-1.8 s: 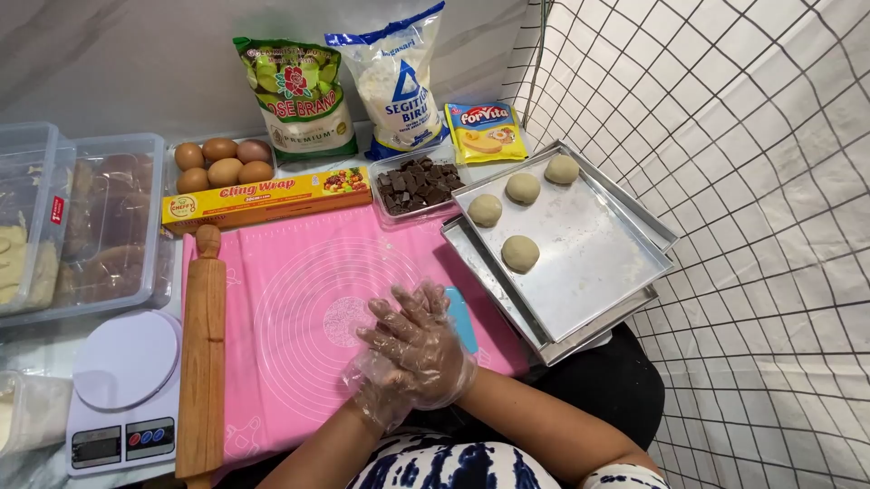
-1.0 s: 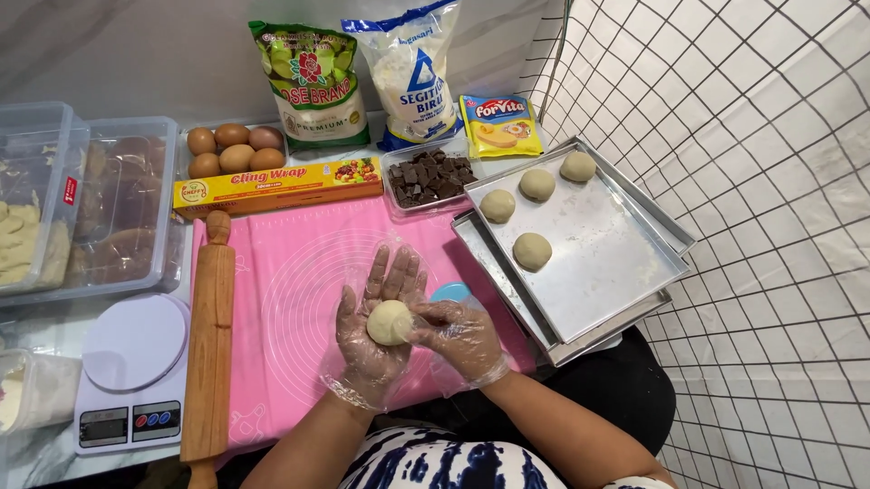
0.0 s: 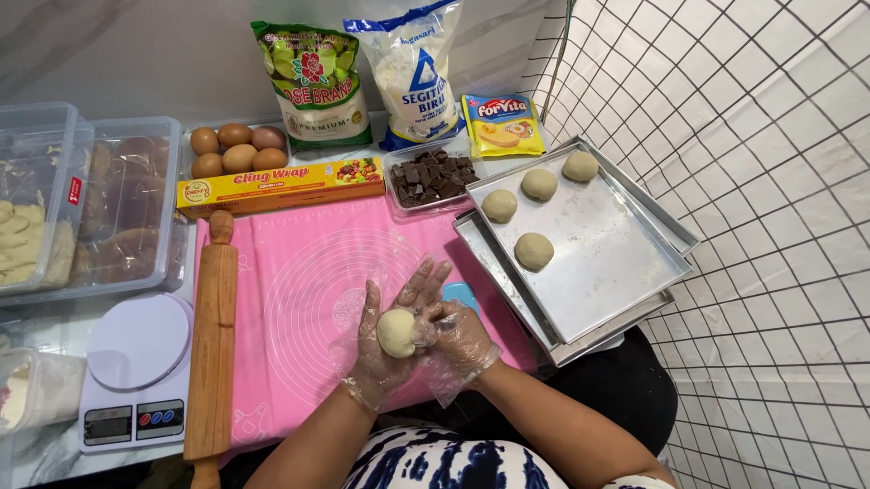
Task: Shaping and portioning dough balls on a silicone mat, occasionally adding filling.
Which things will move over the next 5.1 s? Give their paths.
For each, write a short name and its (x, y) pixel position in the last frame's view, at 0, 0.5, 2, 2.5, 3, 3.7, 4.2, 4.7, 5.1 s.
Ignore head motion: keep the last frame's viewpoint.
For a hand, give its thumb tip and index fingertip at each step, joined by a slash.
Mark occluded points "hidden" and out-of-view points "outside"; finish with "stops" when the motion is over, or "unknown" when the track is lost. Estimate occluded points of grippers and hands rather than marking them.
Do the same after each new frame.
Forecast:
round dough ball: (397, 333) (395, 318) hidden hidden hidden (437, 343) (457, 318) (596, 221) (580, 231)
left hand: (366, 280)/(433, 261) (365, 281)/(415, 262) (452, 328)/(457, 291) (414, 295)/(424, 280) (429, 332)/(446, 287) (395, 302)/(431, 286) (417, 349)/(408, 280) (301, 315)/(315, 286) (312, 301)/(325, 277)
right hand: (415, 325)/(427, 323) (413, 336)/(415, 306) (436, 319)/(412, 270) (420, 332)/(386, 297) (424, 330)/(396, 292) (427, 328)/(423, 338) (462, 285)/(444, 289) (576, 230)/(592, 206) (580, 220)/(589, 203)

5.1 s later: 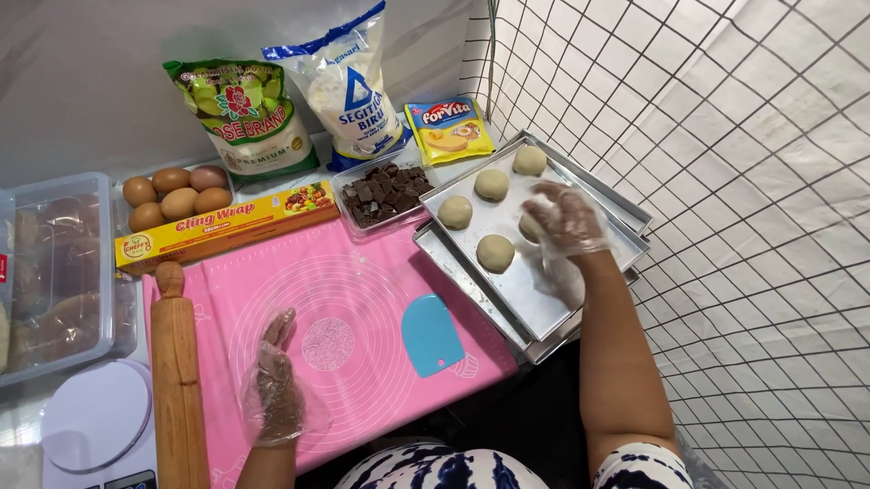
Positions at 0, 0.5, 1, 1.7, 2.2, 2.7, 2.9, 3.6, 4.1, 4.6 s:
clear rectangular dough container: (5, 278) (5, 278) (5, 278) (5, 278) (5, 278) (5, 278) (5, 278) (5, 278) outside outside
left hand: (269, 347)/(283, 316) (272, 345)/(288, 317) (281, 346)/(296, 319) (277, 356)/(294, 326) (297, 347)/(295, 333) (272, 366)/(279, 330) (284, 360)/(281, 345) (26, 337)/outside outside outside
right hand: (532, 213)/(539, 194) (526, 195)/(541, 159) (492, 197)/(498, 158) (751, 180)/(721, 136) (382, 383)/(368, 356) (399, 362)/(380, 365) (415, 363)/(386, 357) (425, 347)/(394, 345) (412, 355)/(381, 348) (395, 343)/(394, 353)

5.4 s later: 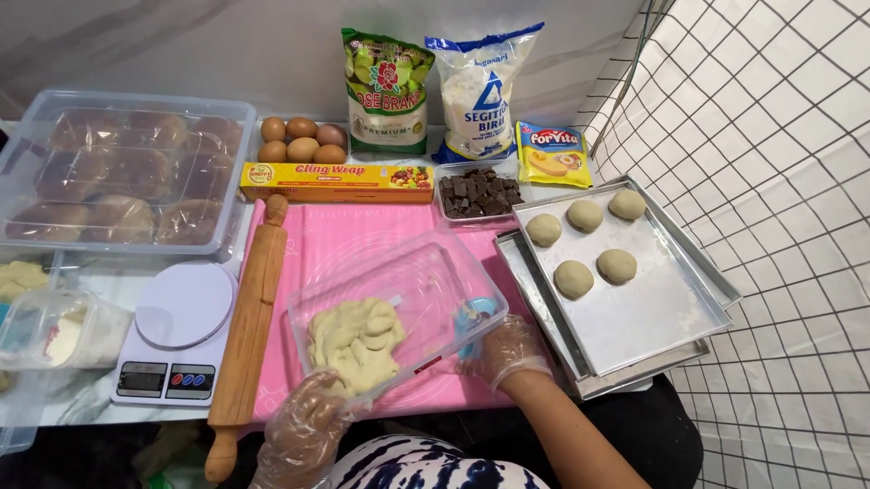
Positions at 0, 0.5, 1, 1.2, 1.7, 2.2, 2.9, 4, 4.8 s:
blue dough scraper: (474, 326) (469, 327) (472, 347) (399, 334) (344, 329) (382, 293) (352, 317) (357, 321) (382, 296)
clear rectangular dough container: (397, 321) (388, 312) (374, 304) (383, 305) (377, 297) (389, 303) (388, 300) (392, 299) (398, 299)
large lump of dough: (356, 342) (357, 341) (354, 343) (365, 337) (360, 316) (371, 342) (367, 321) (375, 319) (377, 344)
left hand: (354, 409)/(354, 404) (396, 399)/(392, 395) (378, 351)/(349, 306) (398, 359)/(354, 312) (379, 338)/(368, 326) (379, 341)/(360, 320) (364, 334)/(363, 337) (360, 341)/(352, 330) (367, 341)/(350, 321)
right hand: (455, 371)/(486, 327) (465, 371)/(488, 335) (496, 382)/(501, 305) (442, 339)/(410, 315) (361, 360)/(360, 342) (388, 298)/(403, 272) (373, 316)/(376, 336) (373, 317)/(385, 336) (384, 290)/(398, 276)

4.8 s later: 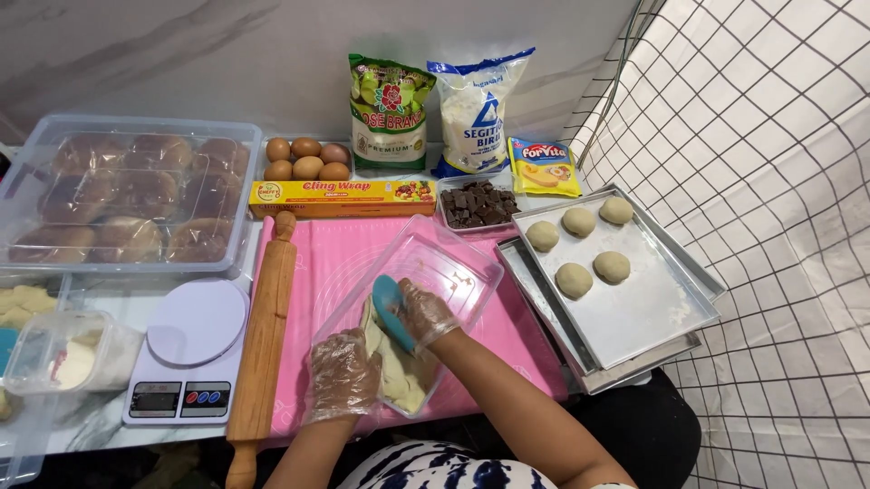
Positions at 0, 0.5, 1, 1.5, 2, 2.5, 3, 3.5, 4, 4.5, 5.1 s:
blue dough scraper: (391, 310) (403, 330) (378, 349) (413, 322) (386, 306) (389, 308) (392, 312) (410, 311) (390, 333) (407, 329) (425, 324)
large lump of dough: (393, 356) (392, 344) (396, 333) (399, 350) (397, 358) (403, 339) (402, 365) (406, 363) (407, 346) (412, 357) (409, 355)
left hand: (376, 355)/(358, 336) (387, 359)/(358, 346) (382, 375)/(369, 356) (402, 357)/(370, 332) (377, 345)/(376, 344) (389, 333)/(390, 337) (382, 359)/(369, 345) (386, 358)/(371, 343) (386, 361)/(382, 347) (388, 371)/(375, 359) (390, 363)/(376, 353)
right hand: (390, 305)/(402, 291) (425, 338)/(420, 321) (385, 338)/(385, 358) (408, 330)/(419, 295) (404, 318)/(402, 300) (361, 308)/(369, 334) (383, 311)/(405, 299) (417, 313)/(423, 292) (398, 326)/(403, 355) (392, 327)/(392, 301) (428, 325)/(435, 314)

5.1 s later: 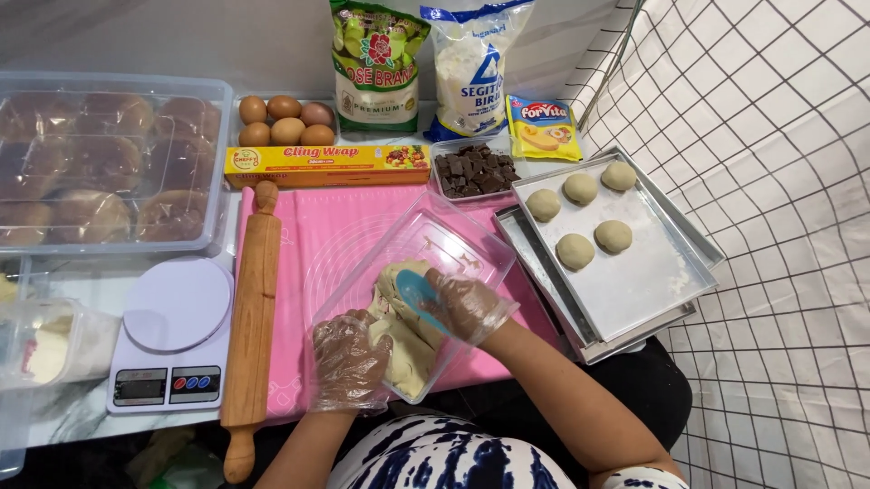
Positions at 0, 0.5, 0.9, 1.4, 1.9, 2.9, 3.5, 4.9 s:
blue dough scraper: (420, 297) (416, 311) (397, 321) (383, 305) (412, 290) hidden hidden (402, 268)
right hand: (424, 299)/(431, 287) (423, 326)/(426, 293) (405, 311)/(414, 331) (397, 356)/(391, 330) (413, 301)/(421, 267) (355, 298)/(354, 321) (378, 313)/(387, 336) (403, 263)/(408, 262)

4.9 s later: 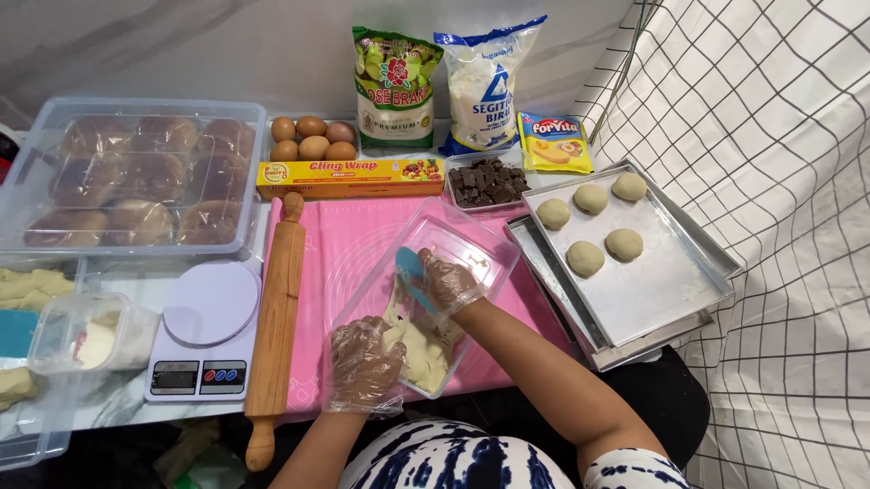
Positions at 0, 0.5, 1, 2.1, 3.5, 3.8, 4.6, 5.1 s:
blue dough scraper: (412, 276) (436, 266) (449, 259) (479, 274) (431, 289) (445, 300) (418, 310) (424, 312)
right hand: (413, 270)/(419, 270) (454, 240)/(448, 242) (446, 262)/(462, 239) (479, 279)/(491, 267) (438, 290)/(442, 287) (451, 309)/(452, 270) (422, 329)/(429, 313) (454, 321)/(448, 301)

